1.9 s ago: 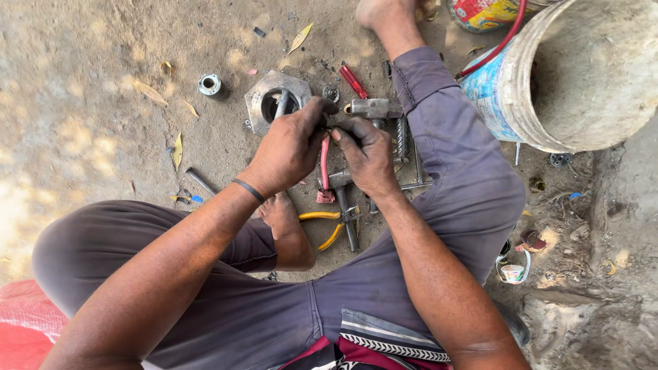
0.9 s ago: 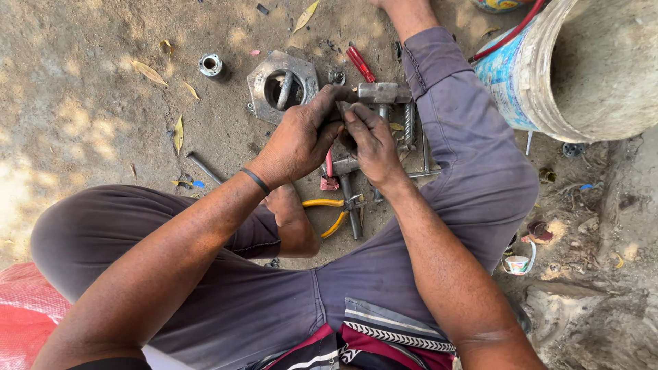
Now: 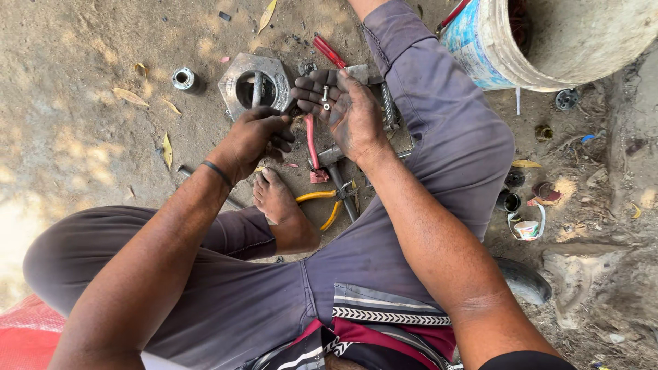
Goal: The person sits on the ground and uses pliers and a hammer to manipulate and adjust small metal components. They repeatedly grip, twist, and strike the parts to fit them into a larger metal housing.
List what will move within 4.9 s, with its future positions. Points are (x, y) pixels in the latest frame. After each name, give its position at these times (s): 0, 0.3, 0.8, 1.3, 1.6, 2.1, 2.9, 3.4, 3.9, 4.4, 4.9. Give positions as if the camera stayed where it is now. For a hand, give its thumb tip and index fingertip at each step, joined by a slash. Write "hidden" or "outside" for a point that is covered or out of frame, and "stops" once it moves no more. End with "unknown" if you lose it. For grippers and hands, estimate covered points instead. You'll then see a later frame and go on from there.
dark cylindrical metal part: hidden hidden hidden hidden hidden hidden (425, 75) (419, 63) (401, 77) (550, 154) hidden
left hand: (288, 114)/(293, 118) (276, 121)/(285, 111) (268, 129)/(276, 114) (278, 123)/(287, 117) (283, 129)/(294, 119) (273, 116)/(271, 112) (305, 103)/(304, 99) (304, 106)/(306, 102) (391, 83)/(400, 56) (292, 64)/(288, 61) (308, 51)/(313, 46)
right hand: (338, 52)/(302, 59) (310, 75)/(300, 91) (326, 72)/(315, 63) (503, 165)/(507, 165) (450, 156)/(452, 158) (496, 143)/(493, 148) (424, 61)/(416, 67) (413, 69)/(407, 78) (426, 34)/(395, 52) (564, 135)/(555, 144) (512, 142)/(515, 133)

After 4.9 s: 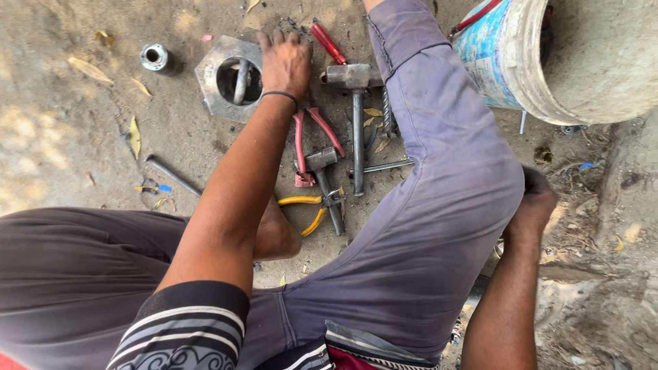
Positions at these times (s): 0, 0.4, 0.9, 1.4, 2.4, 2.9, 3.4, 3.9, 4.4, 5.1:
red-handled pliers: (311, 115) (311, 115) (311, 115) (311, 115) (324, 149) (361, 84) (474, 171) (469, 168) (308, 124) (341, 109)
round slotted metal disc: (305, 55) (311, 46) (318, 141) (270, 148) (239, 106) (216, 104) (219, 109) (231, 101) (242, 108) (230, 110)
left hand: (301, 50)/(307, 44) (313, 34)/(314, 26) (266, 186)/(276, 167) (217, 224)/(230, 164) (113, 93)/(202, 70) (56, 106)/(172, 78) (44, 113)/(180, 88) (64, 109)/(199, 73) (72, 108)/(199, 77) (70, 118)/(187, 75)
right hand: (508, 172)/(513, 163) (517, 139)/(516, 137) (280, 222)/(307, 171) (223, 219)/(213, 194) (259, 145)/(285, 106) (269, 111)/(281, 81) (285, 208)/(293, 189) (293, 186)/(311, 189) (266, 192)/(275, 172) (269, 194)/(281, 163)

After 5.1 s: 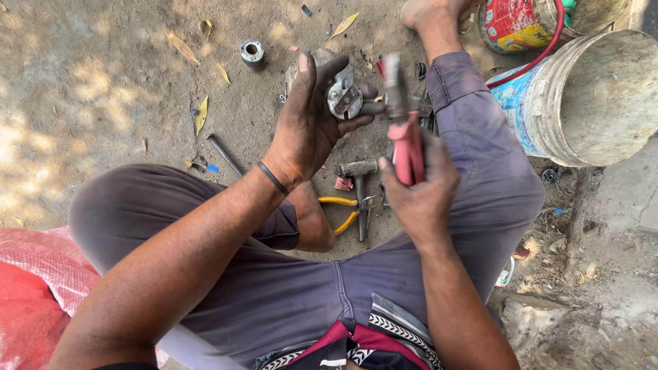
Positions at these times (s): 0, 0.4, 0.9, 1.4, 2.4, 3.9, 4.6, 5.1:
red-handled pliers: (402, 125) (407, 130) (401, 119) (393, 123) (369, 132) (358, 151) (367, 145) (471, 157)
round slotted metal disc: (344, 99) (346, 96) (353, 77) (355, 77) (353, 67) (345, 81) (329, 76) (326, 87)
left hand: (294, 61)/(346, 60) (317, 67)/(362, 62) (338, 74)/(364, 83) (332, 68)/(361, 75) (339, 63)/(359, 53) (370, 92)/(368, 76) (363, 98)/(344, 76) (353, 95)/(342, 78)
right hand: (384, 164)/(412, 136) (382, 170)/(410, 141) (381, 161)/(404, 132) (379, 165)/(400, 133) (359, 169)/(357, 157) (342, 180)/(346, 172) (363, 172)/(371, 159) (407, 154)/(439, 136)

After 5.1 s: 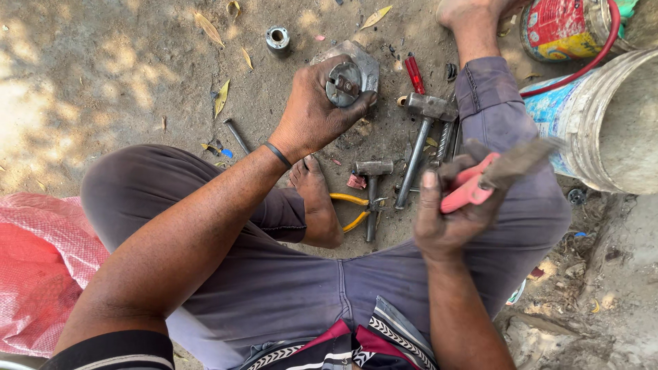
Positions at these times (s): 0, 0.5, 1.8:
red-handled pliers: (488, 177) (375, 143) (409, 129)
round slotted metal disc: (343, 85) (346, 92) (356, 94)
left hand: (371, 97)/(362, 78) (370, 107)/(358, 89) (380, 121)/(371, 91)
right hand: (420, 165)/(457, 151) (379, 171)/(393, 143) (387, 163)/(416, 123)

